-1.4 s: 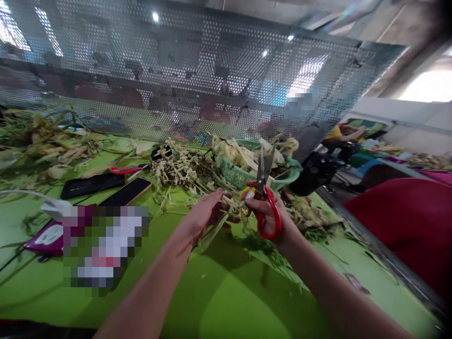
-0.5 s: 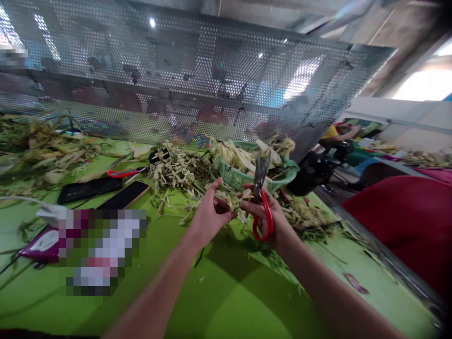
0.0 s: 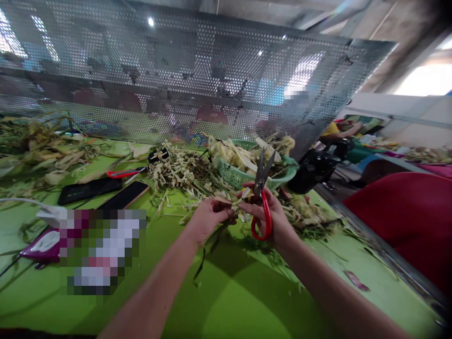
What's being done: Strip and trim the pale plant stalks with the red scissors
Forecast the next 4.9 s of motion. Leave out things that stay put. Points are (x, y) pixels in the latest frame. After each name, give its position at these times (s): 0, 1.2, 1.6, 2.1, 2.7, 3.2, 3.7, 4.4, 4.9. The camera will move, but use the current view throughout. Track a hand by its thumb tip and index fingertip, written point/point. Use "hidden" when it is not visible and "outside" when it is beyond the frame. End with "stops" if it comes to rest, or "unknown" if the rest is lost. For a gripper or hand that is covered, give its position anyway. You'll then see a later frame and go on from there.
red-handled scissors: (261, 197) (268, 194) (263, 198) (256, 205) (249, 212) (248, 211) (251, 208) (249, 201) (260, 195)
bunch of pale plant stalks: (234, 204) (234, 208) (236, 207) (205, 188) (209, 193) (209, 194) (207, 193) (233, 207) (232, 209)
left hand: (242, 211)/(236, 207) (234, 207)/(233, 213) (240, 211)/(236, 204) (214, 186)/(213, 185) (219, 192)/(218, 195) (219, 194)/(219, 195) (218, 192)/(217, 193) (239, 214)/(234, 205) (236, 213)/(230, 207)
right hand: (242, 205)/(246, 186) (249, 199)/(253, 183) (244, 201)/(249, 188) (242, 214)/(242, 197) (234, 216)/(238, 210) (234, 215)/(236, 210) (237, 213)/(239, 213) (238, 213)/(238, 197) (248, 203)/(247, 191)

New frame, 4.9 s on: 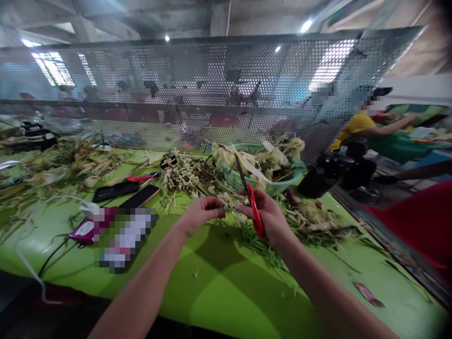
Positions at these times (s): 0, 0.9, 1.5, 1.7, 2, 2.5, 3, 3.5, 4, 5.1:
red-handled scissors: (251, 197) (234, 189) (248, 205) (248, 205) (247, 207) (247, 209) (244, 211) (242, 212) (243, 213) (244, 209)
bunch of pale plant stalks: (226, 209) (213, 198) (210, 191) (210, 191) (211, 196) (210, 198) (209, 197) (207, 197) (207, 197) (206, 194)
left hand: (228, 213)/(226, 208) (217, 193)/(218, 194) (208, 190)/(208, 196) (208, 190)/(210, 196) (211, 194)/(210, 201) (209, 196)/(209, 201) (211, 198)/(211, 199) (209, 198)/(211, 196) (209, 198)/(211, 196) (208, 192)/(209, 192)
right hand: (238, 204)/(241, 194) (221, 192)/(226, 185) (240, 211)/(236, 200) (239, 210)/(237, 205) (239, 214)/(237, 211) (240, 217)/(236, 214) (238, 221)/(236, 220) (238, 221)/(234, 221) (238, 221)/(233, 219) (237, 216)/(236, 219)

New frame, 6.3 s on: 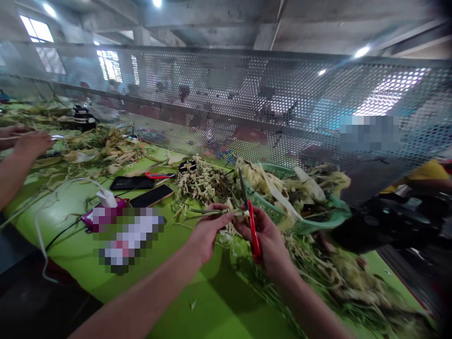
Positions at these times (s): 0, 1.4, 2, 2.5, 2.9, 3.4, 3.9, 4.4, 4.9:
red-handled scissors: (251, 215) (246, 226) (250, 226) (242, 234) (244, 233) (245, 233) (251, 224) (253, 242) (256, 248)
bunch of pale plant stalks: (230, 215) (235, 232) (210, 198) (220, 204) (222, 208) (221, 207) (218, 205) (215, 203) (234, 222)
left hand: (234, 217)/(227, 211) (247, 236)/(245, 231) (213, 199)/(211, 198) (222, 207)/(218, 204) (225, 210)/(220, 208) (226, 209)/(220, 208) (221, 204)/(222, 204) (220, 202)/(218, 202) (239, 217)/(234, 217)
right hand: (237, 223)/(244, 209) (245, 233)/(243, 211) (239, 231)/(237, 214) (232, 236)/(231, 215) (233, 234)/(231, 215) (235, 234)/(232, 217) (239, 226)/(237, 221) (263, 234)/(253, 225) (239, 230)/(238, 227)

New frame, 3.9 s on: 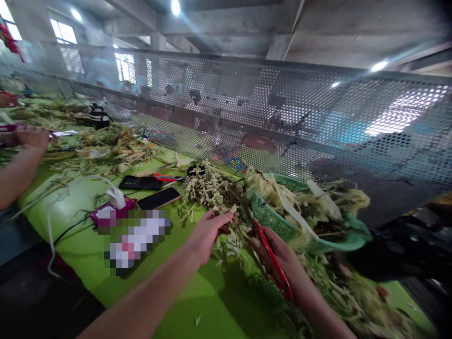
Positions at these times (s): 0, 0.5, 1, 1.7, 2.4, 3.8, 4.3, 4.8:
red-handled scissors: (263, 238) (263, 257) (268, 266) (266, 262) (264, 264) (265, 263) stops
bunch of pale plant stalks: (229, 215) (226, 212) (245, 235) (248, 237) (247, 235) (249, 236) (251, 237) (255, 237)
left hand: (233, 215)/(233, 214) (232, 212)/(229, 211) (252, 230)/(245, 229) (250, 231)/(247, 235) (250, 229)/(246, 234) (257, 246)/(248, 237) (255, 241)/(249, 235) (259, 243)/(252, 239)
right hand: (250, 240)/(247, 234) (274, 251)/(263, 239) (251, 244)/(248, 240) (255, 247)/(254, 244) (250, 244)/(253, 250) (255, 241)/(253, 232) (259, 239)/(258, 237) (264, 234)/(264, 232)

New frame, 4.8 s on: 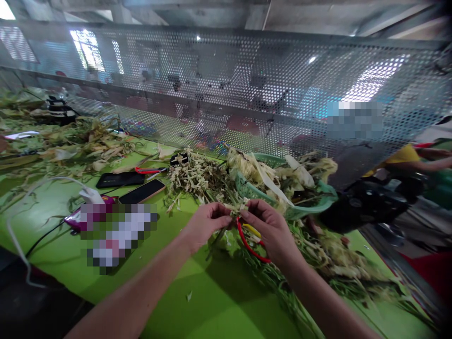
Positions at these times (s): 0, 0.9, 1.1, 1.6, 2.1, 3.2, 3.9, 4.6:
bunch of pale plant stalks: (235, 213) (239, 210) (238, 212) (237, 212) (226, 212) (228, 216) (227, 211) (230, 213)
left hand: (239, 218)/(233, 215) (239, 218)/(235, 216) (238, 222)/(231, 222) (241, 221)/(236, 221) (229, 207)/(224, 207) (231, 214)/(225, 207) (229, 214)/(226, 206) (233, 213)/(230, 209)
right hand: (242, 209)/(243, 207) (247, 206)/(251, 207) (244, 209)/(249, 210) (244, 207)/(245, 204) (229, 219)/(230, 220) (234, 220)/(233, 221) (235, 217)/(236, 214) (234, 215)/(233, 216)

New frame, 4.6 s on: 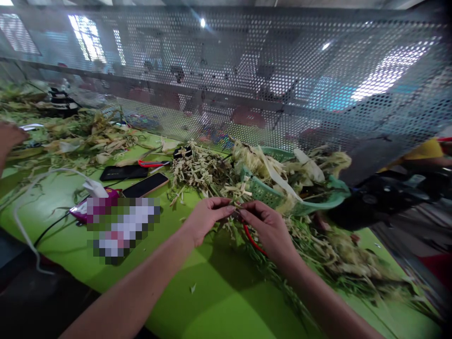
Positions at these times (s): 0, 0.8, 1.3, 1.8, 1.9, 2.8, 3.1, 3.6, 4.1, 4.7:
red-handled scissors: (249, 231) (248, 232) (249, 236) (252, 241) (251, 240) (248, 229) (260, 230) (255, 233) (254, 232) (252, 231)
bunch of pale plant stalks: (235, 208) (231, 204) (232, 211) (232, 210) (231, 210) (217, 200) (239, 210) (243, 211) (240, 203) (236, 206)
left hand: (239, 208)/(236, 204) (230, 205)/(228, 198) (232, 210)/(230, 207) (235, 207)/(231, 211) (235, 207)/(228, 211) (222, 193)/(216, 199) (246, 219)/(239, 220) (244, 220)/(240, 220) (240, 208)/(241, 206) (242, 211)/(237, 208)
right hand: (240, 210)/(239, 211) (240, 212)/(241, 216) (234, 217)/(235, 215) (235, 219)/(236, 218) (236, 217)/(237, 219) (239, 217)/(235, 204) (253, 203)/(251, 190) (248, 204)/(252, 212) (245, 207)/(246, 207) (243, 208)/(246, 214)

